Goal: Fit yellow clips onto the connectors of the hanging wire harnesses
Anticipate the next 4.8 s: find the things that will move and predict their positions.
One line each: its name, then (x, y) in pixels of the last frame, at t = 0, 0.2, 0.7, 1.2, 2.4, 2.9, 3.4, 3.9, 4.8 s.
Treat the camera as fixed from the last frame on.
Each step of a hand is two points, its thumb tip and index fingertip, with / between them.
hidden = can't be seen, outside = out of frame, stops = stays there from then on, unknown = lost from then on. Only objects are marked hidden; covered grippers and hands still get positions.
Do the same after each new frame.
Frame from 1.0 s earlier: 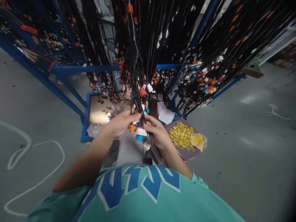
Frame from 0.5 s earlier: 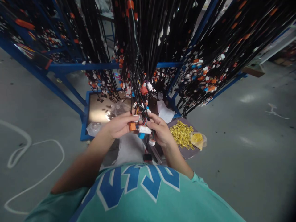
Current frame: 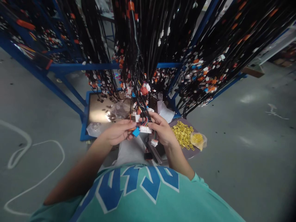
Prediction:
black wire harness with blue and orange connectors: (141, 105) (140, 105) (137, 105) (135, 99) (147, 95) (144, 96) (141, 98) (140, 98) (134, 100)
left hand: (140, 124)/(137, 126) (140, 127)/(138, 129) (137, 121)/(140, 121) (139, 107)/(142, 111) (150, 108)/(151, 109) (147, 107)/(149, 111) (145, 109)/(146, 113) (145, 110)/(146, 114) (141, 109)/(141, 115)
right hand: (146, 125)/(143, 113) (145, 125)/(142, 113) (140, 122)/(139, 113) (188, 125)/(188, 122) unknown

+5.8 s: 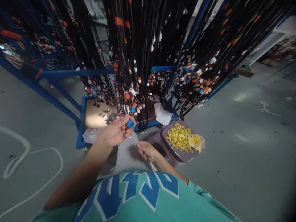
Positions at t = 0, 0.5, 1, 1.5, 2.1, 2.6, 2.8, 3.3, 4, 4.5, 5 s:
black wire harness with blue and orange connectors: (127, 106) (127, 106) (128, 107) (129, 107) (130, 107) (131, 106) (131, 106) (130, 107) (130, 107) (123, 103) (121, 102)
small yellow clip: hidden (144, 131) (143, 130) (142, 128) (143, 128) (142, 125) (142, 125) hidden hidden hidden hidden
left hand: (132, 115)/(133, 120) (132, 115)/(133, 121) (134, 118)/(135, 122) (137, 118)/(138, 123) (135, 117)/(139, 121) (134, 117)/(140, 119) (137, 116)/(139, 120) (138, 118)/(139, 121) (139, 117)/(144, 120) (131, 113)/(128, 119) (121, 100)/(126, 116)
right hand: (136, 144)/(137, 148) (142, 133)/(141, 131) (143, 131)/(142, 128) (145, 128)/(143, 127) (144, 127)/(144, 126) (142, 125)/(142, 124) (141, 125)/(141, 125) (139, 127)/(143, 123) (144, 124)/(147, 123) (149, 133)/(151, 128) (148, 128)/(149, 126)

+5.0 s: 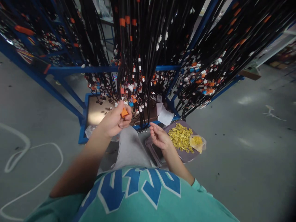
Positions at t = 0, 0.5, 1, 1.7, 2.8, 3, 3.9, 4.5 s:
small yellow clip: hidden (152, 124) (147, 123) (140, 118) (140, 117) (139, 117) hidden hidden
left hand: (125, 97)/(130, 112) (135, 106)/(140, 110) (136, 104)/(138, 113) (137, 105)/(135, 114) (138, 104)/(137, 116) (137, 104)/(135, 116) (142, 107)/(137, 116) (131, 109)/(130, 114)
right hand: (150, 126)/(151, 124) (154, 122)/(150, 122) (147, 125)/(149, 122) (142, 119)/(139, 120) (142, 118)/(139, 119) (142, 117)/(139, 118) (139, 118)/(139, 116) (142, 116)/(141, 116)

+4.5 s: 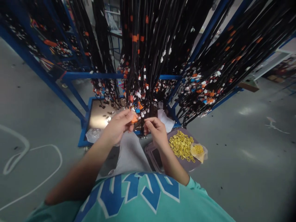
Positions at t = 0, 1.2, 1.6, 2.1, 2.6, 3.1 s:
black wire harness with blue and orange connectors: (131, 104) (107, 113) (106, 115) (120, 112) (123, 111) (119, 113)
left hand: (137, 114)/(136, 119) (77, 108)/(85, 109) (76, 114)/(81, 114) (91, 119)/(90, 119) (110, 91)/(115, 96) (125, 95)/(124, 97)
right hand: (146, 121)/(145, 121) (114, 107)/(114, 110) (111, 103)/(109, 108) (126, 109)/(124, 114) (127, 113)/(126, 118) (119, 112)/(122, 115)

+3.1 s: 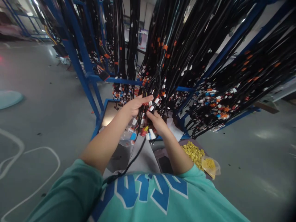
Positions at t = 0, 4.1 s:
left hand: (156, 97)/(153, 99) (127, 51)/(129, 60)
right hand: (146, 111)/(147, 114) (196, 44)/(193, 53)

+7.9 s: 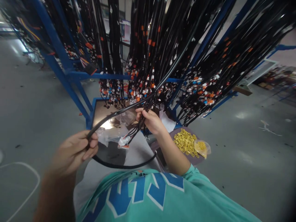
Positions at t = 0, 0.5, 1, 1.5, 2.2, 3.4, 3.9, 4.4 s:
black wire harness with white connectors: (147, 108) (157, 103) (177, 100) (177, 107) (173, 110) (163, 112) (165, 111) (153, 113)
left hand: (95, 141)/(98, 139) (72, 133)/(76, 129) (49, 160)/(49, 156) (94, 139)/(101, 140) (101, 138)/(107, 126) unknown
right hand: (142, 109)/(138, 111) (153, 99)/(154, 104) (181, 95)/(179, 100) (184, 104)/(181, 107) (181, 106)/(178, 109) (165, 104)/(163, 108) (167, 104)/(165, 107) (154, 106)/(151, 109)

